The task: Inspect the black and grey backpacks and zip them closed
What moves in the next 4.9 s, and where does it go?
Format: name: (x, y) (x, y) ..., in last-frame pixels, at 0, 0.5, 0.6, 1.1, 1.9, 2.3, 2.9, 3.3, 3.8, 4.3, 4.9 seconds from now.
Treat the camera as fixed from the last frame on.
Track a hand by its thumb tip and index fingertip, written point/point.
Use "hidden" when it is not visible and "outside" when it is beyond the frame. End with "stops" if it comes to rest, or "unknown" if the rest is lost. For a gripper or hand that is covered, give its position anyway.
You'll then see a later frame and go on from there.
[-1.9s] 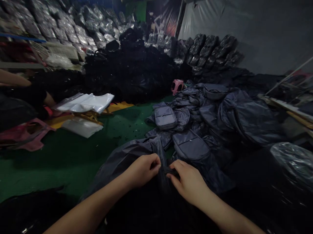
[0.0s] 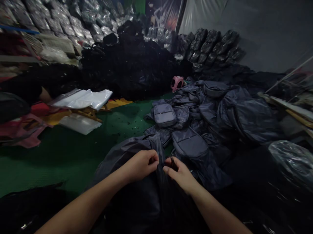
grey backpack: (134, 185) (136, 185) (135, 185) (136, 184) (137, 181) stops
small black thread snips: (173, 163) hidden hidden hidden (173, 147) (172, 145) (172, 150) (172, 154) (166, 146) stops
left hand: (158, 164)/(158, 165) (159, 164)/(160, 166) (158, 164)/(160, 165) (160, 161)/(160, 164) (160, 142)/(165, 142) (162, 141)/(162, 142) (165, 141)/(158, 143) (162, 144)/(158, 145) (160, 143)/(160, 144) (162, 143)/(159, 144) (162, 142)/(159, 144)
right hand: (166, 167)/(166, 163) (170, 167)/(166, 165) (171, 166)/(167, 166) (172, 170)/(168, 169) (173, 143)/(172, 144) (169, 147)/(169, 144) (167, 152)/(166, 152) (167, 154)/(166, 151) (164, 148)/(163, 145) (171, 140)/(169, 140) (160, 146)/(162, 143)

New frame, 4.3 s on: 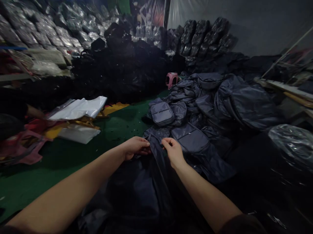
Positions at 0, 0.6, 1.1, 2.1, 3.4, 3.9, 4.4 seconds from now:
grey backpack: (130, 187) (129, 189) (129, 187) (129, 185) (130, 183) (136, 182) (136, 172)
small black thread snips: (158, 147) (158, 146) (161, 141) (162, 149) (171, 142) (174, 156) (178, 173)
left hand: (153, 146)/(151, 147) (153, 144)/(151, 147) (151, 145)/(156, 141) (153, 142)/(153, 143) (116, 142)/(114, 140) unknown
right hand: (162, 141)/(162, 141) (151, 149)/(153, 145) (155, 144)/(156, 145) (156, 149)/(158, 148) (165, 144)/(166, 146) (176, 209)/(179, 201) (169, 175)/(175, 178)

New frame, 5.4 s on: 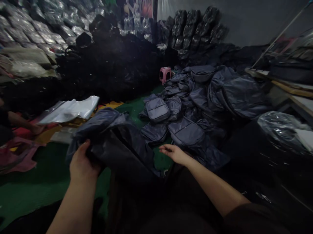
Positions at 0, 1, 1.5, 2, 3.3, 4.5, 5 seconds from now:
grey backpack: (115, 144) (83, 161) (100, 177) (125, 171) (126, 167) (134, 164) (134, 163)
small black thread snips: (167, 150) (162, 154) (168, 156) (168, 161) (164, 152) (159, 177) (163, 175)
left hand: (94, 139)/(97, 134) (33, 169)/(32, 167) (28, 211)/(43, 200) (85, 184)/(82, 179) (124, 170)/(124, 163) (138, 145)/(137, 147) (139, 145)/(138, 147)
right hand: (162, 150)/(160, 149) (160, 158)/(157, 154) (162, 158)/(163, 160) (159, 164)/(162, 166) (153, 157)/(158, 158) (157, 182)/(157, 175) (162, 175)/(162, 173)

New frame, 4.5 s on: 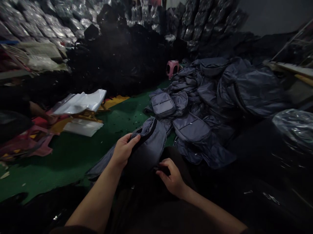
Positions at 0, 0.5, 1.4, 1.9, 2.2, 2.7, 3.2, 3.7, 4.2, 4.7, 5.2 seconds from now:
grey backpack: (137, 155) (137, 154) (134, 159) (133, 156) (133, 159) (132, 160) stops
small black thread snips: (161, 169) (165, 167) (176, 139) (168, 157) (170, 180) (172, 181) (171, 178) (171, 174) (171, 169) (171, 165) (172, 167)
left hand: (141, 137)/(141, 138) (143, 137)/(142, 139) (158, 195)/(154, 204) (153, 154)/(152, 159) (161, 167)/(158, 164) (166, 169)/(169, 162) (161, 157)/(160, 162) (161, 159)/(161, 161) (160, 159)/(161, 162) (143, 138)/(141, 139) (164, 158)/(159, 166)
right hand: (159, 173)/(160, 166) (164, 167)/(164, 166) (170, 140)/(173, 137) (165, 160)/(164, 156) (166, 184)/(165, 178) (169, 186)/(167, 181) (167, 182)/(165, 175) (168, 160)/(169, 158) (171, 149)/(171, 150) (169, 170)/(168, 163) (167, 168)/(166, 164)

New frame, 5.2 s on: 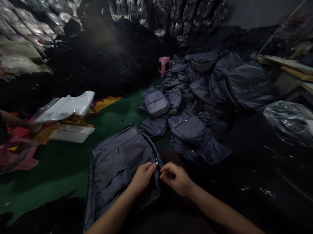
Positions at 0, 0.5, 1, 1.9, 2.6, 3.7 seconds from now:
grey backpack: (123, 174) (121, 173) (120, 171) (120, 171) (120, 175) (112, 176)
small black thread snips: (167, 174) (157, 160) (156, 142) hidden (148, 137) hidden
left hand: (158, 164)/(153, 173) (154, 168)/(152, 175) (154, 175)/(152, 184) (155, 174)/(152, 183) (159, 177)/(158, 185) (129, 155)/(130, 165)
right hand: (161, 177)/(161, 172) (155, 162)/(155, 160) (152, 142)/(152, 142) (155, 149)/(155, 140) (147, 139)/(149, 138) (142, 200)/(140, 199)

